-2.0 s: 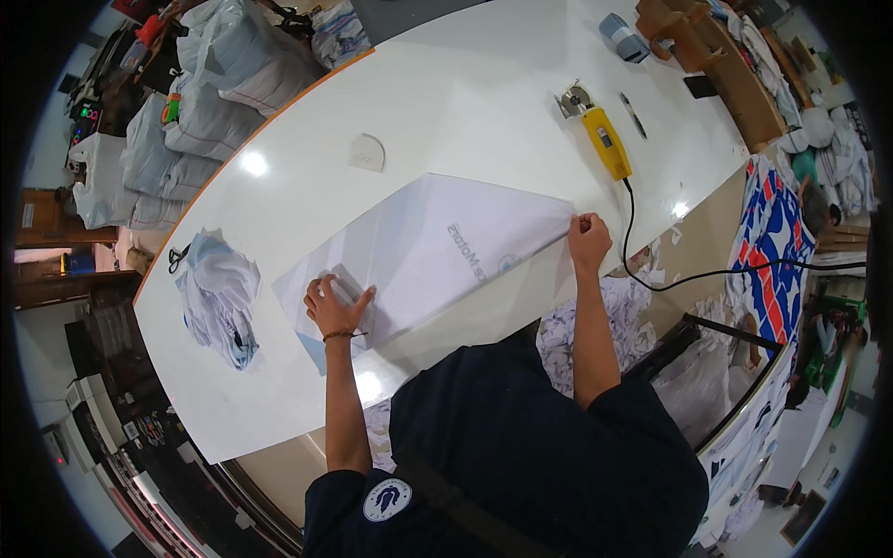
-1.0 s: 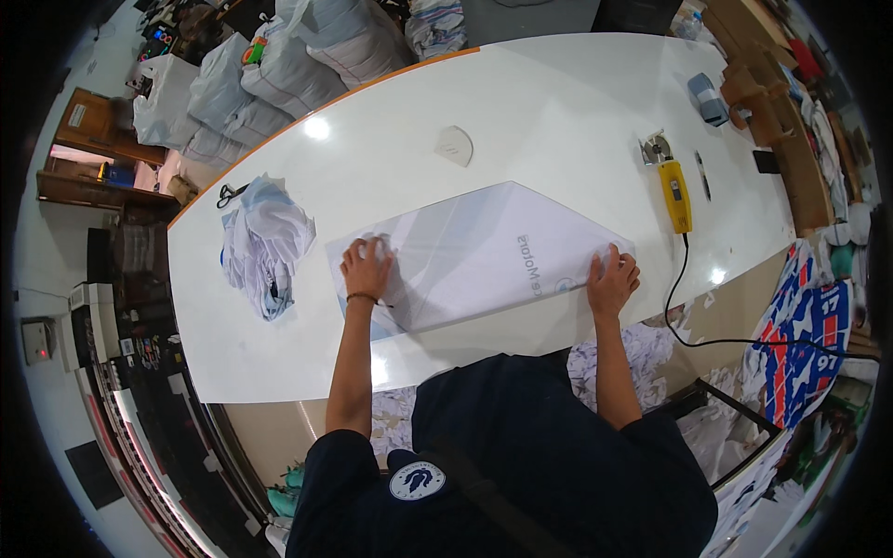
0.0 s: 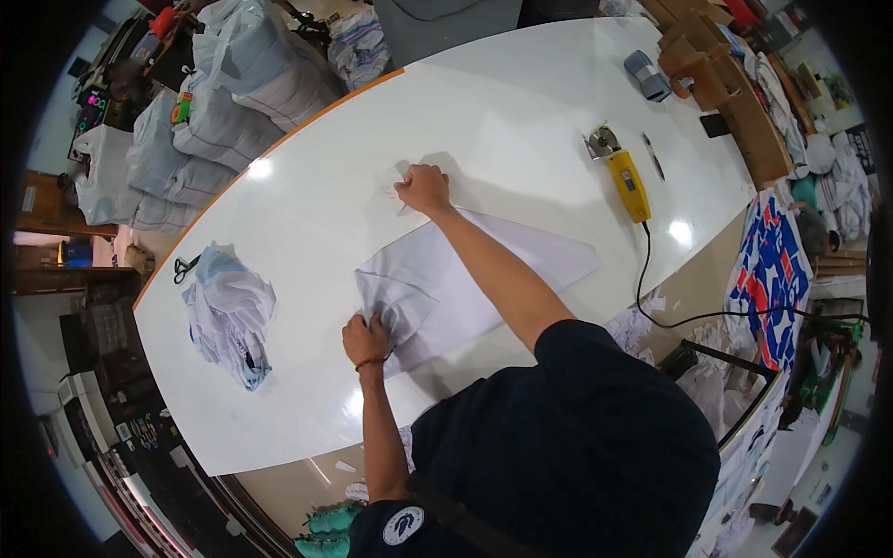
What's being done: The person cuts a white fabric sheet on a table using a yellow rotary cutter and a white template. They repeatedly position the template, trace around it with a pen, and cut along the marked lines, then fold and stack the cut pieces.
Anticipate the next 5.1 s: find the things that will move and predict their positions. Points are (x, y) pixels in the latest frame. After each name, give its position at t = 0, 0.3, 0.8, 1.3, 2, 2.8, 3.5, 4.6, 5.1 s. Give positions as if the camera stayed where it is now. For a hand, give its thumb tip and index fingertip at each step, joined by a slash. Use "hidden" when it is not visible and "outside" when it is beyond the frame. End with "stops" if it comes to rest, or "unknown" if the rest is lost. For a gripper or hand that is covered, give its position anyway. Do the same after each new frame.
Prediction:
white printed fabric panel: (458, 286) (423, 290) (417, 290) stops
small translucent white template: (399, 187) (397, 191) (395, 191) (407, 284) (532, 302) (542, 271) (546, 272) (551, 275) (560, 273)
left hand: (376, 317)/(363, 322) (339, 326)/(319, 326) (381, 342)/(372, 337) (403, 304)/(415, 290) (509, 303)/(504, 293) (508, 275)/(513, 263) (508, 276)/(518, 261) (514, 279)/(520, 264) (534, 292)/(542, 279)
right hand: (399, 188)/(413, 181) (440, 197)/(449, 195) (393, 208)/(393, 183) (418, 286)/(425, 283) (542, 299)/(550, 296) (539, 276)/(555, 271) (544, 274)/(561, 271) stops

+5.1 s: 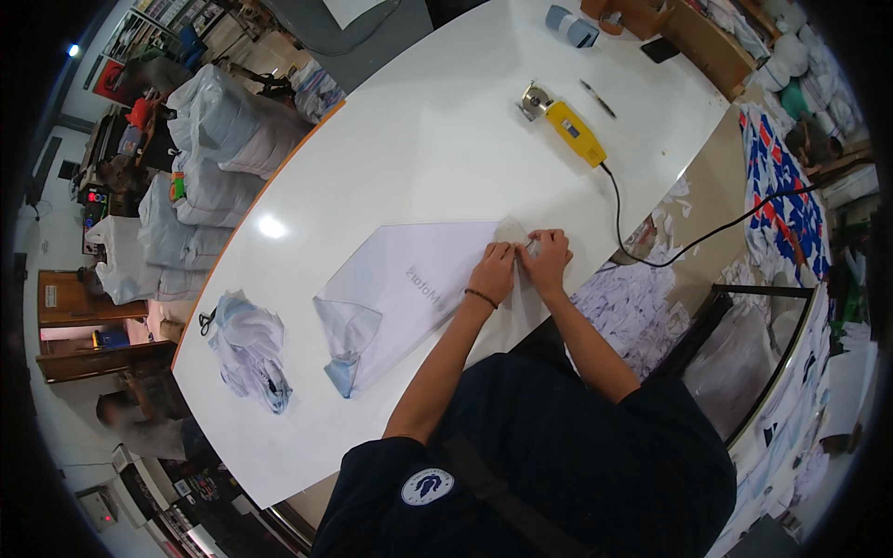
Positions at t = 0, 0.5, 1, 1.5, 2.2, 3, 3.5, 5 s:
small translucent white template: (512, 236) (513, 228) (513, 228) (513, 228) (513, 228) (513, 228) (510, 225) (398, 202)
black and silver pen: (597, 98) (603, 99) (592, 65) (492, 216) (488, 248) (544, 131) (590, 91) (584, 95)
yellow electric rotary cutter: (569, 128) (569, 128) (569, 128) (569, 128) (569, 128) (569, 128) (569, 128) (554, 310)
left hand: (510, 265)/(515, 252) (519, 266)/(518, 246) (529, 259)/(517, 242) (533, 262)/(518, 243) (535, 264)/(521, 243) (528, 253)/(513, 240) (520, 252)/(512, 240) (326, 313)/(324, 308)
right hand: (519, 248)/(534, 236) (605, 112)/(619, 106) (589, 89)/(599, 89) (499, 240)/(497, 236) (502, 265)/(499, 261) (540, 139)/(541, 135) (592, 105)/(602, 95) (558, 344)/(571, 297)

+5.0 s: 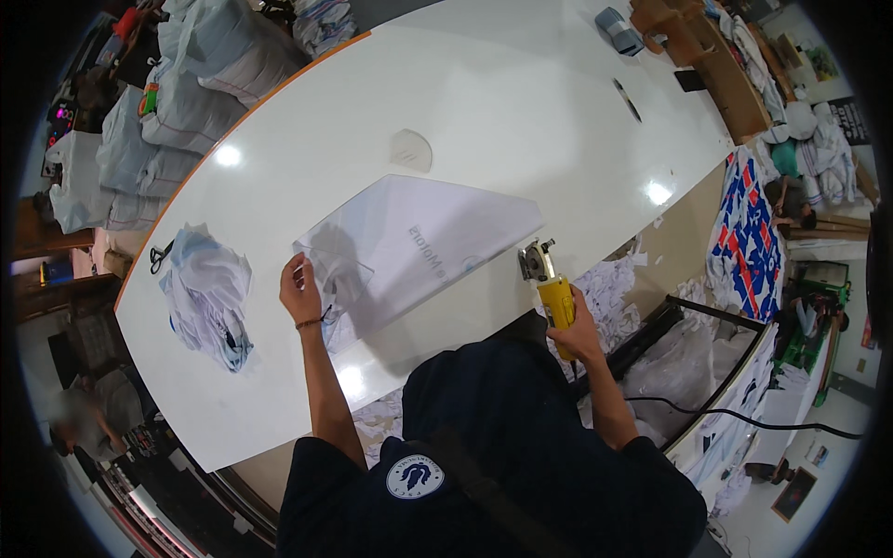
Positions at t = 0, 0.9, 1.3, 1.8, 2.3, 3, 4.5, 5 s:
white printed fabric panel: (405, 248) (405, 248) (405, 248) (405, 248) (395, 250) (392, 267) (222, 394) (222, 394)
white printed fabric panel with blue stripes: hidden hidden hidden hidden hidden hidden (287, 311) (396, 230)
yellow electric rotary cutter: (554, 294) (540, 275) (532, 266) (524, 254) (536, 233) (592, 156) (598, 163) (598, 163)
left hand: (306, 262)/(303, 255) (304, 275)/(303, 269) (316, 275)/(314, 268) (325, 277)/(322, 270) (328, 277)/(323, 268) (343, 326)/(330, 319) (394, 340)/(378, 307) (247, 274)/(252, 250)
right hand: (550, 328)/(568, 284) (542, 305)/(558, 260) (533, 297)/(551, 253) (519, 282)/(544, 246) (520, 252)/(543, 235) (592, 168)/(595, 167) (387, 331)/(358, 293) (563, 45)/outside

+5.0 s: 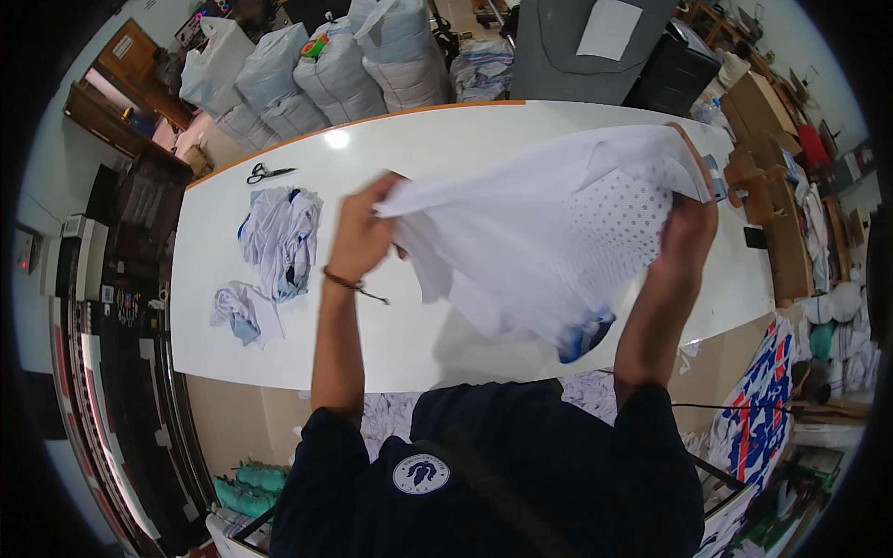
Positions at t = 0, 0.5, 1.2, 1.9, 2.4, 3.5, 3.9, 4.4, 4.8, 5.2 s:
white printed fabric panel with blue stripes: (537, 230) (468, 214) (531, 343) (530, 296) (487, 250) (490, 258) (493, 289) (479, 301) (480, 285) (482, 289)
left hand: (399, 209)/(415, 196) (344, 57)/(341, 18) (522, 336)/(521, 319) (413, 320)/(432, 294) (422, 353)/(425, 344) (366, 353)/(374, 343) (349, 384)/(355, 380) (337, 316)/(337, 312) (368, 284)/(345, 280) (352, 305)/(339, 290)
right hand: (667, 165)/(660, 129) (628, 381)/(609, 355) (550, 335)/(536, 318) (684, 285)/(685, 263) (596, 332)/(596, 322) (587, 345)/(587, 341) (596, 359)/(594, 357) (589, 283)/(589, 283) (586, 271)/(591, 258) (609, 300)/(617, 282)

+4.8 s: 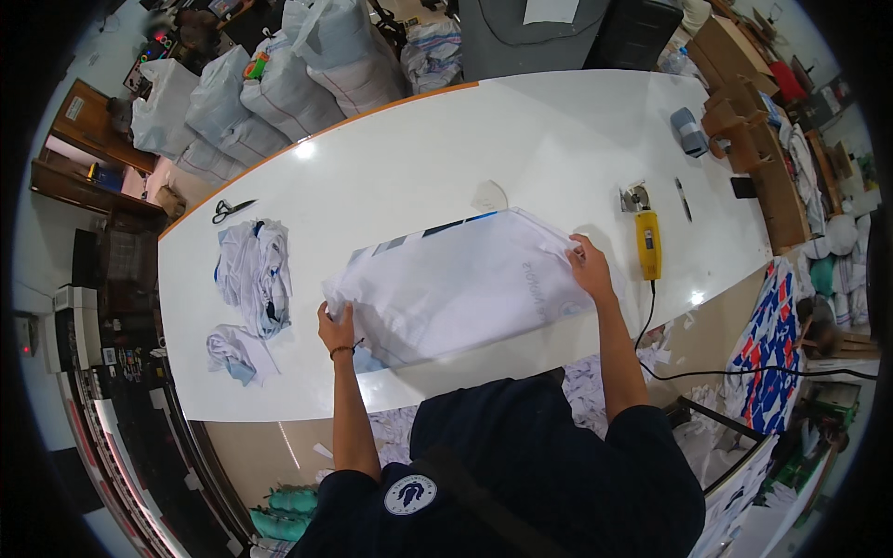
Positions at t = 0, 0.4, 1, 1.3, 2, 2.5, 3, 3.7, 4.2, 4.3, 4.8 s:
white printed fabric panel with blue stripes: (460, 286) (463, 289) (468, 300) (467, 298) (466, 299) (461, 297) (459, 294) (469, 297) (459, 303) (458, 304) (452, 308)
left hand: (348, 304)/(326, 303) (338, 327)/(322, 314) (337, 302)/(315, 297) (324, 283)/(318, 286) (334, 283)/(327, 283) (325, 281)/(324, 285) (322, 271)/(319, 273) (355, 361)/(345, 364) (325, 365)/(321, 365) (325, 364)/(322, 365) (314, 371)/(313, 373)
right hand: (569, 252)/(573, 237) (599, 279)/(603, 259) (613, 276)/(616, 264) (614, 277)/(616, 261) (522, 238)/(526, 233) (519, 241)/(525, 236) (521, 222)/(527, 221) (620, 294)/(631, 285) (610, 319)/(623, 315) (610, 319)/(621, 320) (615, 314)/(622, 318)

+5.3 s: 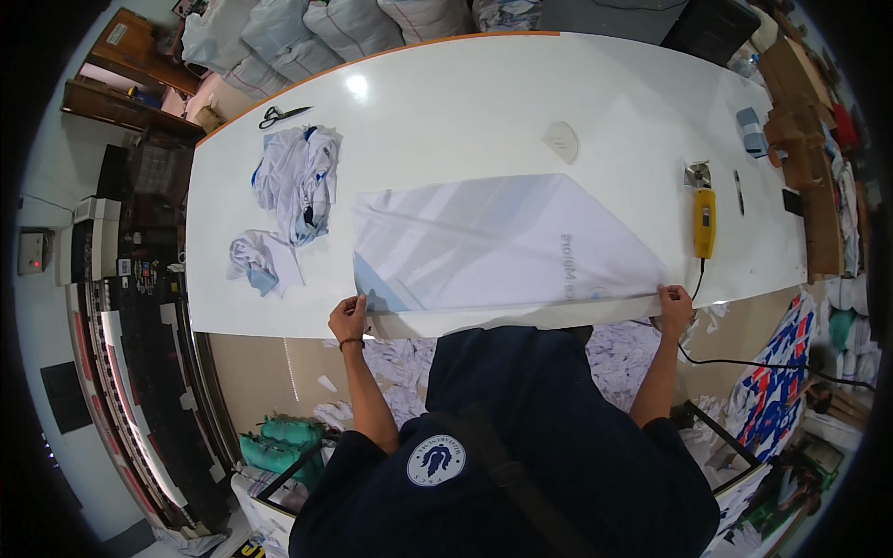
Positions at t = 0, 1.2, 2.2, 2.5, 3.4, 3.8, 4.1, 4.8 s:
white printed fabric panel with blue stripes: (500, 248) (498, 259) (513, 259) (514, 255) (527, 247) (529, 239) stops
small translucent white template: (561, 141) (561, 141) (561, 141) (561, 141) (561, 141) (561, 141) (561, 141) (612, 184)
left hand: (361, 298)/(356, 302) (360, 326)/(356, 328) (411, 241)/(394, 231) (398, 240)/(366, 230) (430, 237)/(406, 222) (465, 243)/(432, 207) (477, 243)/(449, 208) (546, 244)/(536, 201)
right hand: (662, 288)/(668, 293) (667, 290)/(673, 294) (668, 285)/(678, 283) (618, 277)/(626, 265) (628, 268)/(637, 257) (631, 258)/(642, 245) (589, 180)/(603, 171) (606, 187)/(610, 189)

